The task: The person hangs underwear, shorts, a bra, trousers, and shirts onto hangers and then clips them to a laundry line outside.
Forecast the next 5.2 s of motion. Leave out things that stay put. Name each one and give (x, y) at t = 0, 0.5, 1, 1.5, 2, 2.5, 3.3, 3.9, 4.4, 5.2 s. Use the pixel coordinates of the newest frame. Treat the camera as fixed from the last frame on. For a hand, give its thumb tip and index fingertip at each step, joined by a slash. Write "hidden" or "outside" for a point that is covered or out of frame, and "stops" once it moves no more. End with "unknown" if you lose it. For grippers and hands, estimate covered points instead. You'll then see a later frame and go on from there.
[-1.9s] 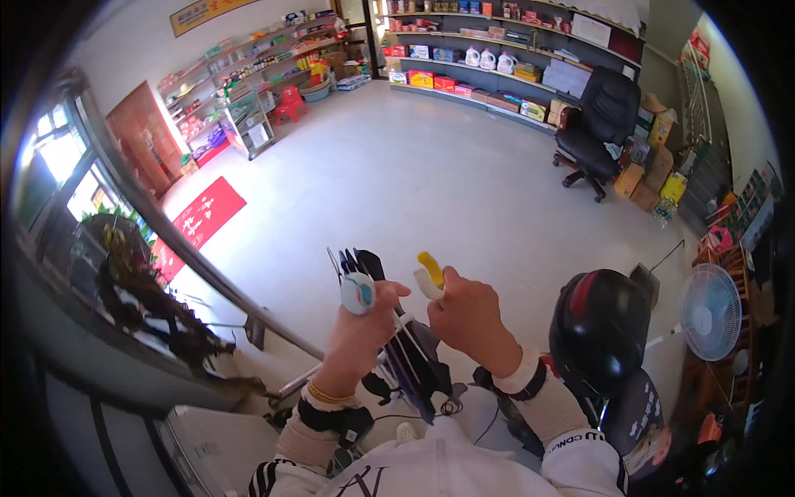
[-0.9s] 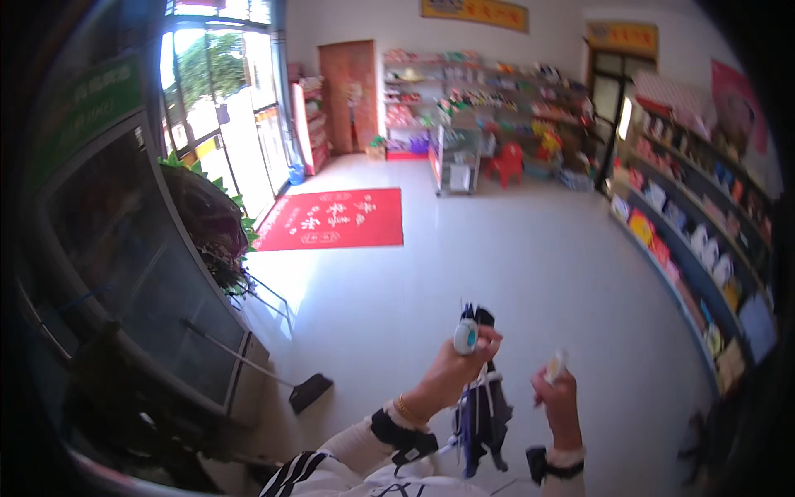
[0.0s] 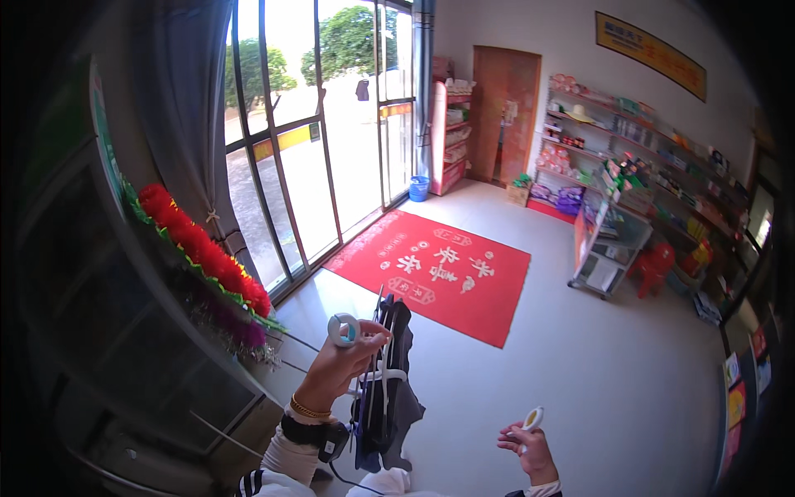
white and blue clothes clip: (343, 329) (372, 212) (368, 158) (366, 140) (343, 130) (327, 125) (312, 124) (313, 119) (316, 114) (319, 112)
white and yellow clothes clip: (533, 420) (506, 312) (460, 212) (421, 181) (391, 155) (359, 145) (355, 136) (337, 123) (338, 119) (324, 113)
gray-purple boxer shorts on white hanger: (404, 404) (404, 251) (397, 176) (376, 154) (359, 139) (347, 134) (325, 129) (324, 123) (326, 117) (325, 115)
blue underwear on purple hanger: (361, 416) (377, 266) (377, 180) (357, 156) (346, 142) (339, 134) (320, 129) (319, 124) (321, 117) (321, 115)
left hand: (380, 337)/(385, 334) (393, 215)/(396, 221) (380, 156)/(384, 164) (373, 138)/(377, 141) (350, 129)/(353, 131) (333, 124)/(335, 127) (317, 124)/(318, 125) (317, 118)/(318, 120) (320, 114)/(321, 115) (323, 111)/(323, 112)
right hand: (517, 427)/(514, 427) (495, 319)/(491, 319) (453, 215)/(451, 219) (417, 183)/(415, 188) (387, 157)/(387, 160) (356, 146)/(356, 148) (351, 137)/(351, 139) (333, 123)/(334, 125) (335, 120)/(336, 121) (324, 115)/(325, 111)

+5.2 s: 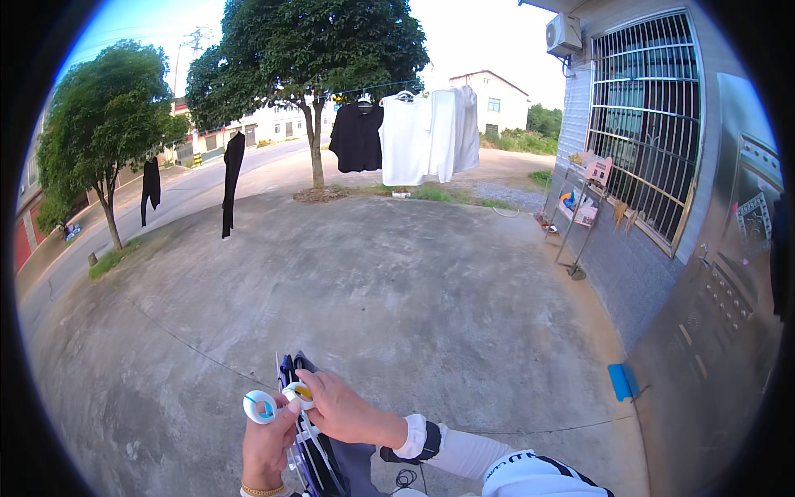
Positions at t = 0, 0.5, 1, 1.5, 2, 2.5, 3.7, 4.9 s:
white and blue clothes clip: (260, 406) (223, 277) (226, 226) (232, 202) (235, 184) (248, 181) (254, 180) (256, 167)
white and yellow clothes clip: (299, 395) (248, 270) (245, 224) (246, 201) (247, 186) (257, 183) (262, 181) (264, 168)
gray-purple boxer shorts on white hanger: (352, 462) (275, 329) (265, 267) (263, 238) (268, 212) (287, 169) (287, 131) (274, 133)
black lace underwear on pink hanger: hidden (264, 318) (253, 249) (252, 221) (256, 200) (260, 191) hidden (266, 178)
blue underwear on purple hanger: (303, 460) (255, 328) (248, 254) (246, 224) (249, 201) (255, 192) hidden (262, 178)
black bra on pale wire hanger: hidden hidden (237, 260) (241, 222) (244, 200) hidden hidden (258, 179)
left hand: (294, 404)/(292, 403) (241, 272)/(245, 274) (240, 223)/(244, 227) (244, 200)/(246, 204) (243, 184)/(245, 186) (255, 181)/(255, 183) (260, 180)/(261, 182) (263, 167)/(263, 169)
right hand: (310, 408)/(302, 370) (290, 302)/(291, 282) (273, 282)/(272, 272) (269, 249)/(269, 245) (279, 217)/(281, 216) (304, 176)/(305, 175) (303, 126)/(304, 124) (283, 156)/(282, 151)

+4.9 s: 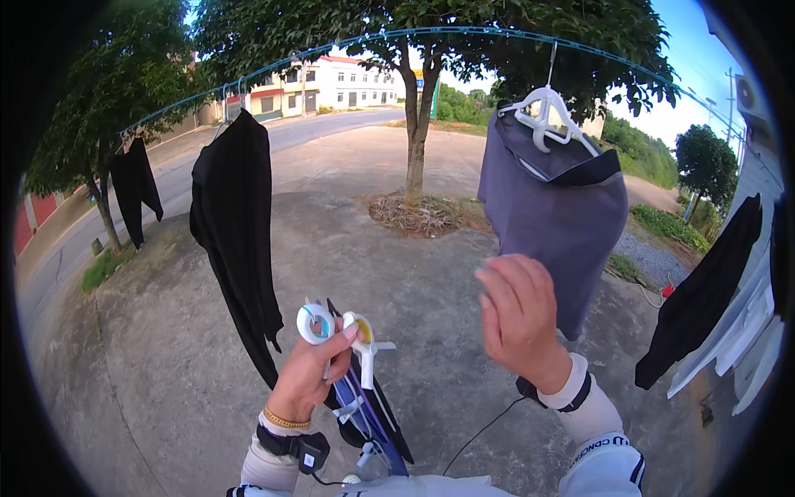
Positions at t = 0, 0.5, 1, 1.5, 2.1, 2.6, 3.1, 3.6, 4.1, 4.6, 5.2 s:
white and blue clothes clip: (316, 324) (325, 311) (287, 315) (266, 325) (252, 323) (248, 323) (238, 328) (229, 339) (230, 342) (213, 351) (190, 304)
white and yellow clothes clip: (361, 337) (374, 334) (329, 334) (301, 341) (284, 336) (278, 336) (269, 341) (259, 350) (261, 354) (242, 360) (228, 326)
black lace underwear on pink hanger: (391, 422) (398, 420) (415, 320) (393, 163) (409, 116) (404, 118) (391, 120) (384, 112) (395, 109) (376, 121) (401, 165)
blue underwear on purple hanger: (366, 416) (356, 429) (341, 420) (298, 407) (286, 389) (279, 377) (270, 384) (260, 390) (250, 396) (235, 403) (231, 401)
black bra on pale wire hanger: (347, 429) (334, 440) (316, 422) (277, 419) hidden hidden hidden hidden hidden hidden (219, 421)
left hand: (353, 327)/(358, 338) (367, 323)/(376, 335) (320, 324)/(326, 334) (295, 332)/(301, 341) (278, 329)/(280, 334) (272, 330)/(274, 333) (262, 334)/(266, 340) (252, 346)/(255, 349) (252, 349)/(255, 352) (238, 351)/(242, 358) (214, 305)/(228, 321)
right hand: (487, 301)/(487, 272) (400, 426)/(397, 418) (432, 340)/(424, 328) (407, 182)/(405, 169) (414, 131)/(413, 121) (411, 131)/(413, 120) (410, 127)/(411, 117) (411, 117)/(411, 105) (417, 119)/(417, 108) (386, 129)/(391, 117) (341, 277)/(355, 239)

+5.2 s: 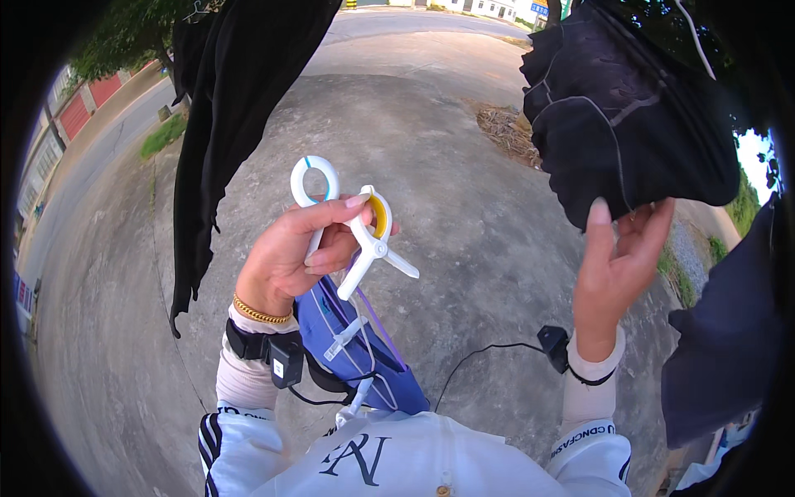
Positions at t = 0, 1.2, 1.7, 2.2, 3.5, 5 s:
white and blue clothes clip: (314, 186) (363, 163) (382, 156) (437, 172) hidden hidden
white and yellow clothes clip: (373, 232) (399, 207) (407, 198) (457, 215) hidden hidden
blue underwear on purple hanger: (352, 348) (399, 303) (468, 333) (569, 430) hidden (768, 189)
left hand: (358, 195)/(375, 225) (373, 180)/(380, 197) (398, 190)/(405, 201) (454, 195)/(448, 211) (488, 242)/(487, 253) (460, 248)/(463, 256)
right hand: (577, 224)/(607, 185) (452, 314)/(442, 305) (500, 358)/(495, 352) (603, 437)/(603, 437) unknown

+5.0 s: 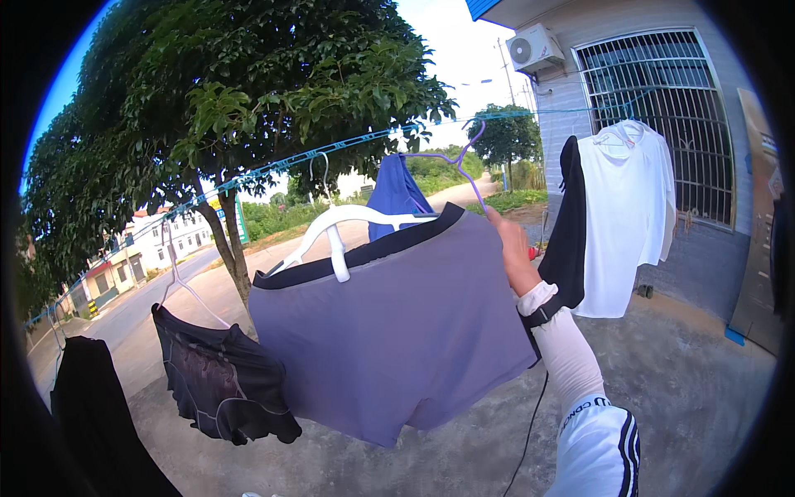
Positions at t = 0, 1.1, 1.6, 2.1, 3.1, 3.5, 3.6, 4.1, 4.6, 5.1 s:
white and blue clothes clip: hidden outside outside (147, 472) (101, 458) (87, 407) (69, 343) (93, 297) (112, 312) (111, 317)
white and yellow clothes clip: hidden outside outside (177, 482) (110, 455) (94, 399) (73, 332) hidden hidden hidden
blue underwear on purple hanger: (397, 199) hidden (552, 277) stops
black bra on pale wire hanger: hidden outside outside outside outside (132, 431) (128, 424) (124, 442) (123, 422) (130, 435)
left hand: (278, 494)/outside outside outside (161, 472)/(174, 473) (108, 455)/(115, 447) (91, 396)/(95, 383) (73, 340)/(76, 328) (97, 301)/(98, 292) (109, 317)/(108, 310) (107, 323)/(105, 320)
right hand: (506, 220)/(512, 208) outside outside outside (186, 467)/(184, 454) (146, 399)/(145, 387) (146, 397)/(144, 384) (141, 381)/(138, 370) (148, 389)/(146, 379) (158, 403)/(156, 391)

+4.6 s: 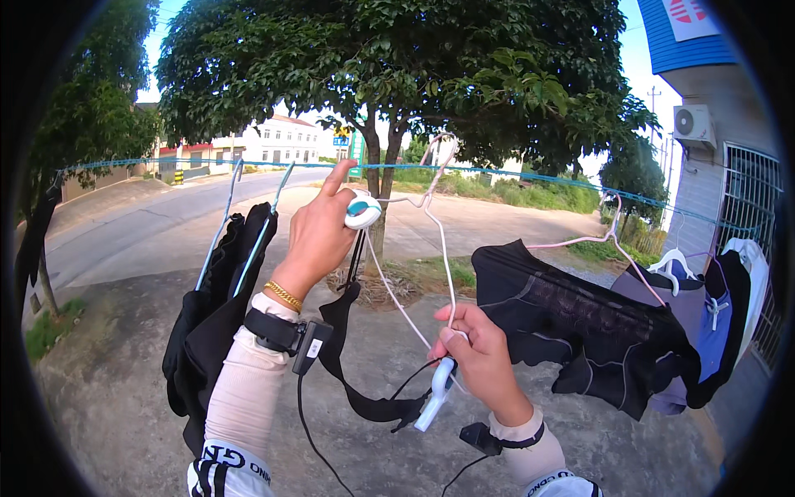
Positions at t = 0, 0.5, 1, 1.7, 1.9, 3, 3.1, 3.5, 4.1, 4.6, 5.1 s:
white and blue clothes clip: (361, 212) (367, 220) (364, 230) (302, 360) (303, 430) (340, 491) outside outside outside (112, 461) (148, 248)
white and yellow clothes clip: hidden hidden hidden (317, 335) (311, 407) (352, 481) (359, 491) outside outside (141, 475) (160, 272)
black bra on pale wire hanger: (360, 373) (360, 391) (395, 378) (349, 394) (322, 383) (370, 391) stops
left hand: (353, 216)/(353, 207) (351, 224)/(349, 219) (349, 233)/(345, 229) (328, 347)/(321, 350) (322, 421)/(312, 414) (358, 494)/(354, 481) outside/(362, 490) outside outside (129, 468)/(143, 466) (161, 259)/(173, 248)
right hand: (444, 333)/(438, 319) (450, 350)/(445, 335) (444, 349)/(440, 336) (467, 370)/(468, 334) (462, 380)/(474, 345) outside/(463, 495) outside outside unknown

